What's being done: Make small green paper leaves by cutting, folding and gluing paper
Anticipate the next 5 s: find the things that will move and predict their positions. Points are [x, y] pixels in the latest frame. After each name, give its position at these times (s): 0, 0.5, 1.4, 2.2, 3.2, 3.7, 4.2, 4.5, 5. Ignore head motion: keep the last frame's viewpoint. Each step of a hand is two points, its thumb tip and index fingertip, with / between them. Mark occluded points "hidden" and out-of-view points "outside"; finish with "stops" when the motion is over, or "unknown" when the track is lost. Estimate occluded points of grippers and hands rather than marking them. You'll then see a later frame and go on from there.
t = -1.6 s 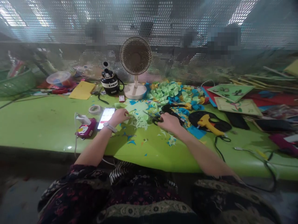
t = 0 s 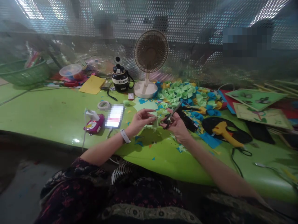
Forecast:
black-handled scissors: [170, 116] [169, 118] [162, 124] [160, 125] stops
small light green paper piece: [155, 121] [156, 117] [153, 117] [155, 115] [155, 116] [155, 116] [155, 116] [154, 116] [152, 114]
left hand: [155, 119]/[154, 112] [155, 118]/[152, 110] [152, 113]/[146, 112] [154, 114]/[148, 114] [154, 115]/[149, 116] [154, 115]/[149, 115] [153, 115]/[149, 115] [153, 114]/[149, 115] [151, 111]/[147, 114]
right hand: [161, 125]/[165, 110] [160, 126]/[167, 109] [157, 128]/[159, 121] [154, 130]/[155, 126] [154, 130]/[155, 126] [154, 130]/[155, 127] [154, 129]/[155, 127] stops

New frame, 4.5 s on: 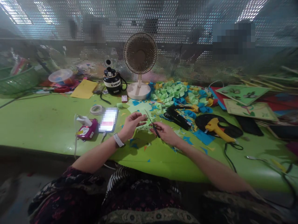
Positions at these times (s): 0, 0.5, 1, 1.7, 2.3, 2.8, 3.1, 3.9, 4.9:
black-handled scissors: [153, 126] [152, 125] [153, 125] [152, 125] [152, 126] [152, 127] [152, 127] [152, 127] [164, 120]
right hand: [149, 131]/[148, 127] [148, 132]/[147, 128] [148, 132]/[147, 129] [149, 132]/[149, 130] [148, 132]/[149, 130] [148, 133]/[149, 131] [148, 133]/[148, 131] [147, 133]/[148, 132] [165, 125]/[166, 122]

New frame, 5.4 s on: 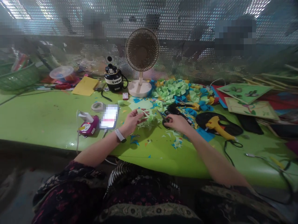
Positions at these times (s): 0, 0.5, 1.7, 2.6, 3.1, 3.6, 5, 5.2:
small light green paper piece: [144, 114] [152, 121] [138, 112] hidden hidden hidden hidden hidden
left hand: [145, 112]/[145, 111] [152, 122]/[152, 120] [140, 114]/[139, 112] [145, 118]/[147, 119] [148, 119]/[150, 119] [150, 121]/[152, 117] [143, 110]/[141, 112] [144, 115]/[142, 116]
right hand: [165, 124]/[166, 121] [153, 126]/[153, 123] [161, 115]/[163, 117] [154, 126]/[157, 128] [158, 121]/[158, 122] [158, 123]/[158, 124] [159, 125]/[158, 124] [156, 129]/[156, 129]

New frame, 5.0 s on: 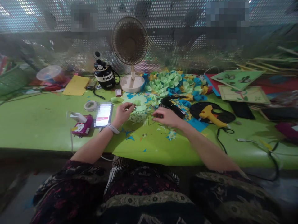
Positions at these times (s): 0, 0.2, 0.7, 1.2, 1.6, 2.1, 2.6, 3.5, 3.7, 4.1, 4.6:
thin light green paper strip: hidden hidden [152, 113] [147, 116] [149, 116] [145, 115] [144, 113] [143, 112] [143, 111] [144, 111] [145, 113]
slim blue pen-like tool: hidden hidden hidden hidden hidden hidden hidden [151, 110] [150, 111] [152, 113] [156, 129]
left hand: [136, 105]/[135, 108] [138, 110]/[136, 112] [139, 111]/[139, 108] [148, 120]/[149, 122] [147, 120]/[148, 122] [145, 114]/[145, 115] [144, 112]/[145, 114] [143, 111]/[144, 112] [142, 111]/[143, 112] [142, 111]/[144, 112] [144, 113]/[145, 114]
right hand: [153, 119]/[153, 117] [151, 123]/[151, 123] [151, 113]/[153, 114] [147, 116]/[149, 116] [148, 114]/[151, 115] [165, 110]/[162, 109] [163, 110]/[163, 110] [156, 112]/[154, 110] [154, 115]/[152, 113] [156, 116]/[151, 115] [151, 122]/[150, 120]

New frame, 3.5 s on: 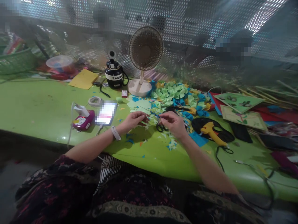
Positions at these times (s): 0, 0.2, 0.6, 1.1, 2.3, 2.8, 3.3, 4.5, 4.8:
thin light green paper strip: [147, 117] [148, 116] [148, 116] [149, 118] [150, 118] [151, 119] stops
slim blue pen-like tool: [156, 116] [155, 117] [155, 119] [157, 136] [157, 121] [157, 122] [157, 123] hidden hidden
left hand: [147, 116]/[148, 117] [147, 115]/[147, 117] [147, 115]/[148, 117] [148, 118]/[149, 119] [149, 120]/[150, 119] stops
right hand: [161, 119]/[159, 117] [158, 121]/[156, 119] [159, 123]/[154, 121] [153, 127]/[151, 126] [155, 121]/[153, 120] [153, 122]/[151, 123] [152, 123]/[151, 125] [151, 125]/[149, 127] [151, 125]/[148, 126]

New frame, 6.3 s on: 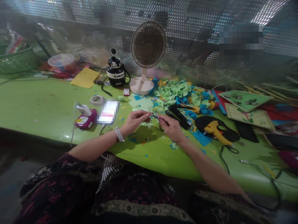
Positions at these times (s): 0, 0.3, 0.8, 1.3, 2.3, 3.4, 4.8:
slim blue pen-like tool: [156, 116] [156, 118] [152, 125] [153, 119] [156, 117] [155, 120] [157, 120]
right hand: [158, 119]/[154, 118] [157, 121]/[153, 120] [152, 126]/[152, 120] [156, 123]/[152, 121] [158, 120]/[153, 119] [155, 122]/[153, 124] [155, 123]/[153, 121]

